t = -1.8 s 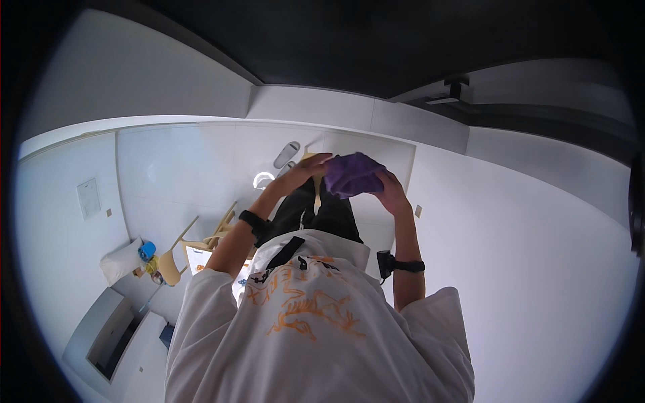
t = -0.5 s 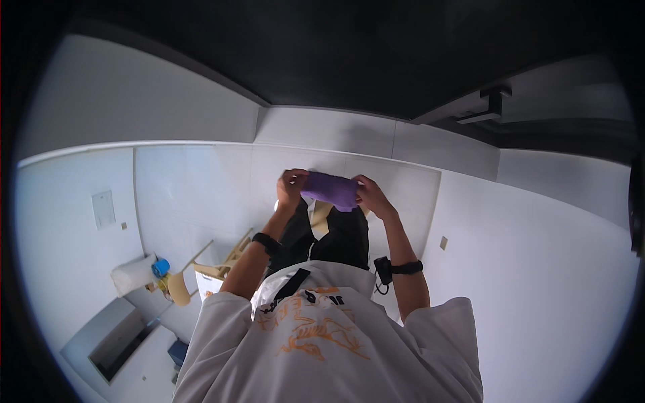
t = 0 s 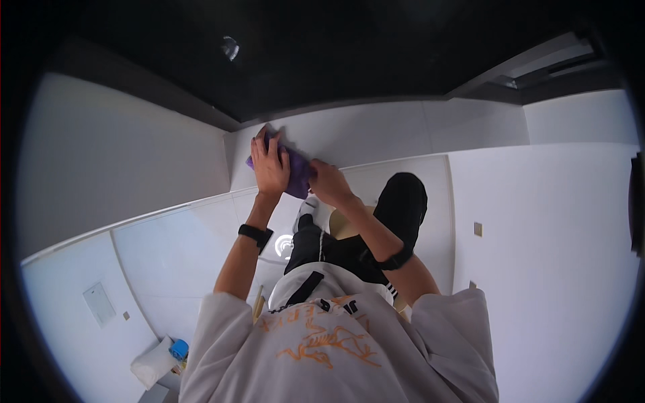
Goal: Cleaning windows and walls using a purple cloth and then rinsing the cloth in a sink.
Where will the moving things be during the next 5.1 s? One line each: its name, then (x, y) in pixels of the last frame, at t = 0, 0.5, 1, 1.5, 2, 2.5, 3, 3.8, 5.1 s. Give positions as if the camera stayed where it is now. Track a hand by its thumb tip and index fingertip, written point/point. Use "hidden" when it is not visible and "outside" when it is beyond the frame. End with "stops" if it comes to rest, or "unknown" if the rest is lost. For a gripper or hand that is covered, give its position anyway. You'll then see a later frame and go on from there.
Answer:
purple cloth: (292, 171) (238, 156) (240, 154) (241, 151) (240, 154) (244, 165) (261, 159) (261, 159) hidden
beige dining chair: (346, 224) (346, 224) (346, 224) (346, 224) (374, 264) (372, 260) (378, 237) (380, 250) (348, 315)
left hand: (284, 146)/(282, 132) (274, 154)/(282, 146) (269, 160)/(260, 140) (256, 154)/(258, 136) (252, 142)/(254, 125) (270, 125)/(268, 118) (354, 246)/(344, 243) (357, 233)/(355, 234) (385, 323)/(381, 321)
right hand: (309, 175)/(311, 170) (275, 188)/(270, 191) (307, 194)/(304, 193) (398, 293)/(402, 297) (354, 301)/(354, 300) (336, 300)/(335, 298) (350, 264)/(346, 263) (384, 295)/(383, 291) (332, 332)/(333, 330)

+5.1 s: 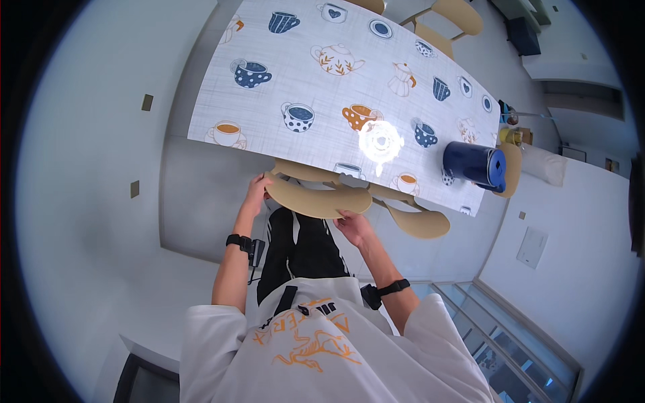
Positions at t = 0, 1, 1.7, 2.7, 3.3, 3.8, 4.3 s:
purple cloth: hidden hidden hidden (300, 383) (294, 382) (293, 382) (260, 385)
left hand: (271, 177)/(275, 174) (281, 196)/(279, 188) (279, 196)/(277, 186) (289, 365)/(288, 375) (280, 367)/(290, 374) (286, 367)/(288, 373) (252, 363)/(253, 370)
right hand: (342, 209)/(340, 204) (350, 209)/(346, 206) (354, 204)/(353, 209) (217, 334)/(217, 331) (261, 358)/(263, 356) (277, 363)/(280, 366) (241, 364)/(243, 368)

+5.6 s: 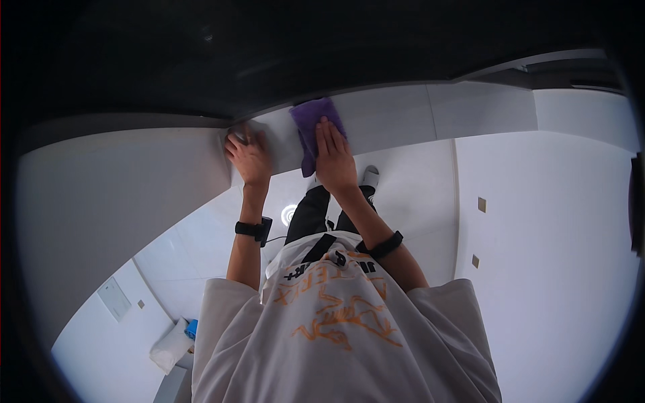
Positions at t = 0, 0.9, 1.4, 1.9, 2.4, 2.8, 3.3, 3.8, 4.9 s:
purple cloth: (316, 131) (319, 122) (324, 122) (322, 119) (322, 115) (314, 116) (190, 188) (323, 91) (482, 42)
left hand: (260, 131)/(245, 118) (314, 135)/(321, 116) (316, 131)/(323, 109) (316, 129)/(320, 106) (319, 124)/(324, 102) (312, 130)/(320, 103) (195, 205)/(185, 176) (317, 116)/(324, 79) (475, 55)/(481, 33)
right hand: (324, 148)/(322, 124) (320, 147)/(321, 124) (324, 147)/(325, 122) (323, 145)/(321, 119) (327, 140)/(324, 115) (313, 148)/(314, 119) (204, 225)/(188, 198) (323, 139)/(323, 99) (474, 70)/(481, 42)

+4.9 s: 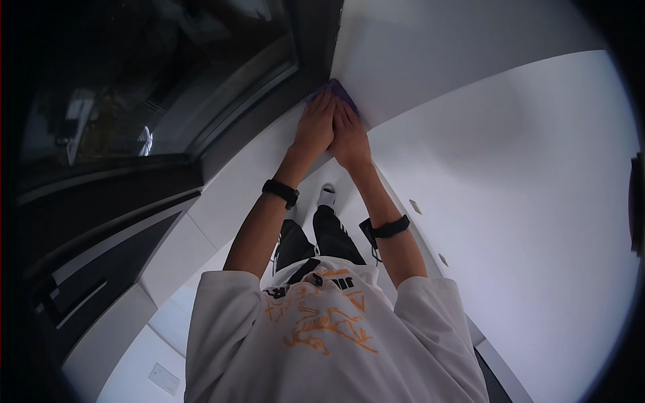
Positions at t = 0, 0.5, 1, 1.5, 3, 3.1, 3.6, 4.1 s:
purple cloth: (334, 101) (349, 98) (370, 129) (390, 191) (390, 214) stops
left hand: (332, 113)/(333, 93) (352, 116)/(353, 96) (374, 147)/(379, 133) (344, 92)/(341, 79) (360, 100)/(356, 99) (360, 100)/(357, 99) (427, 80)/(428, 84) (464, 93)/(460, 96)
right hand: (333, 123)/(333, 101) (349, 123)/(353, 103) (383, 146)/(378, 132) (404, 183)/(399, 177) (402, 208)/(397, 201) stops

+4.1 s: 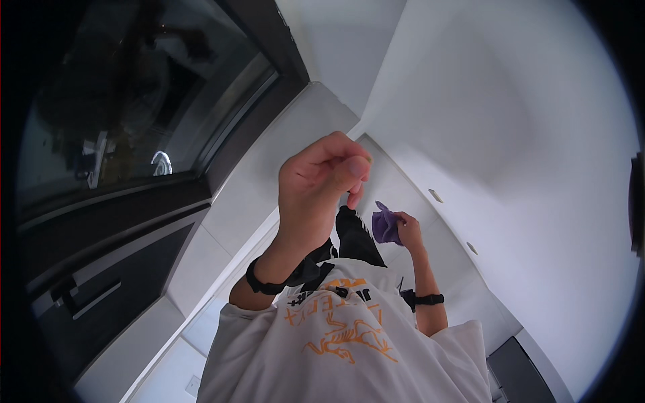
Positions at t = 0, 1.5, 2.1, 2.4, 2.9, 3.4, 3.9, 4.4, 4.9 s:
purple cloth: (385, 226) (326, 131) (343, 121) (402, 211) (418, 243) (445, 270) (441, 314) (382, 352) (303, 379)
left hand: (361, 160)/(365, 158) (307, 133)/(308, 123) (343, 147)/(350, 123) (367, 176)/(379, 161) (425, 217)/(431, 214) (462, 267)/(465, 256) (460, 318)/(454, 311) (403, 356)/(396, 350) (315, 391)/(312, 386)
right hand: (400, 220)/(395, 211) (343, 150)/(336, 132) (348, 143)/(349, 125) (416, 204)/(412, 194) (436, 253)/(428, 236) (447, 295)/(442, 271) (430, 320)/(433, 312) (361, 363)/(361, 360) (288, 380)/(286, 374)

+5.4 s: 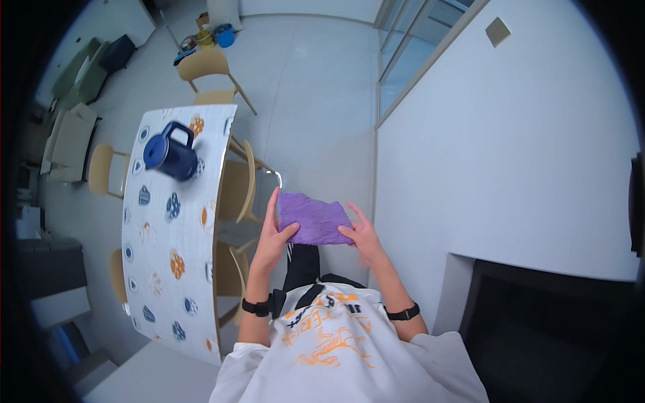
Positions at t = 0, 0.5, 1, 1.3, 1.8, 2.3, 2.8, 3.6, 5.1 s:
purple cloth: (314, 220) (329, 104) (313, 37) (290, 8) outside (165, 23) (117, 53) (61, 130) (31, 194)
left hand: (300, 223)/(281, 188) (310, 101)/(313, 89) (294, 35)/(291, 40) (275, 6)/(276, 11) outside (156, 31)/(157, 34) (111, 59)/(113, 62) (59, 137)/(59, 139) (29, 194)/(31, 194)
right hand: (340, 225)/(343, 204) (352, 118)/(354, 103) (331, 32)/(332, 30) (304, 1)/(306, 5) outside (168, 15)/(169, 17) (120, 46)/(121, 47) (62, 122)/(63, 124) (31, 192)/(33, 193)

